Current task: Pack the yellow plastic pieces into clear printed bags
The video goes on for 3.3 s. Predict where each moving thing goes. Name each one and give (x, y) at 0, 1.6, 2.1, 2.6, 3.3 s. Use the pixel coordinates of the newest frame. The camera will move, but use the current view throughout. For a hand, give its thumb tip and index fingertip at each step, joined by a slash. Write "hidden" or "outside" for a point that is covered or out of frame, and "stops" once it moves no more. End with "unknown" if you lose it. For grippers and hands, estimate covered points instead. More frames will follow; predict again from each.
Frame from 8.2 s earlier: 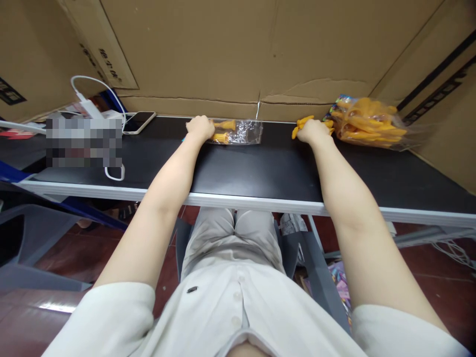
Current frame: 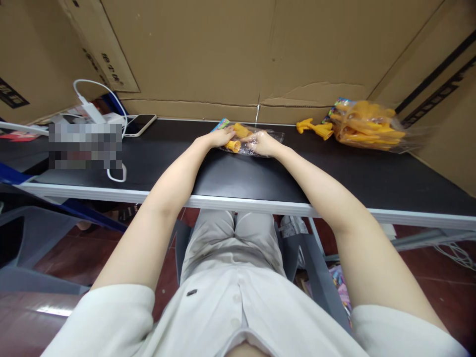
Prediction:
yellow plastic piece: (315, 128) (263, 136) (247, 135) (244, 140) (244, 143)
right hand: (248, 146)/(240, 145) (272, 139)/(266, 135) (253, 141)/(252, 138) (260, 142)/(255, 141) (258, 144)/(250, 142)

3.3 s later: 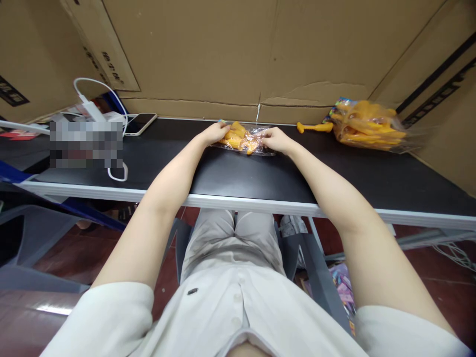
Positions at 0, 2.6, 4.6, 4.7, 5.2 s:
right hand: (258, 143)/(251, 141) (250, 141)/(249, 135) (244, 144)/(248, 144) (262, 134)/(263, 136) (301, 134)/(307, 124)

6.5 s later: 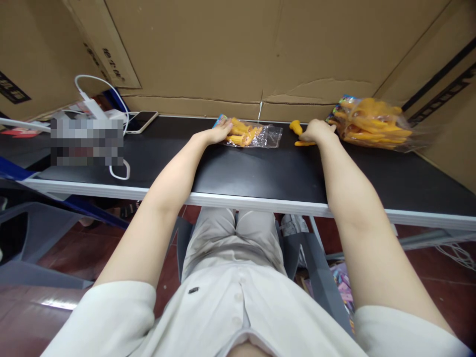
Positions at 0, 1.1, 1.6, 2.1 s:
yellow plastic piece: (300, 133) (267, 133) (259, 136) (256, 138)
right hand: (296, 138)/(303, 133) (263, 138)/(274, 138) (255, 141)/(266, 138) (258, 143)/(262, 141)

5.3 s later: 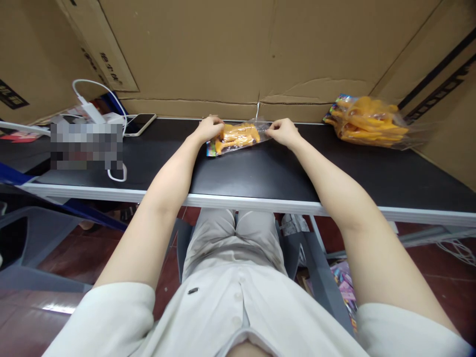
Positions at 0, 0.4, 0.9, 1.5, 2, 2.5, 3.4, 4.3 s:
clear printed plastic bag: (237, 137) (250, 143) (241, 151) (239, 152) (241, 154) (243, 153) (240, 156) (308, 94)
left hand: (221, 128)/(226, 125) (225, 124)/(230, 126) (225, 128)/(222, 131) (224, 130)/(222, 124) (222, 132)/(223, 128) (221, 133)/(224, 129) (234, 130)/(240, 118) (215, 126)/(220, 113)
right hand: (263, 132)/(267, 134) (273, 130)/(281, 120) (262, 136)/(267, 126) (265, 135)/(262, 130) (265, 136)/(262, 131) (267, 139)/(263, 134) (255, 139)/(260, 135) (336, 88)/(330, 87)

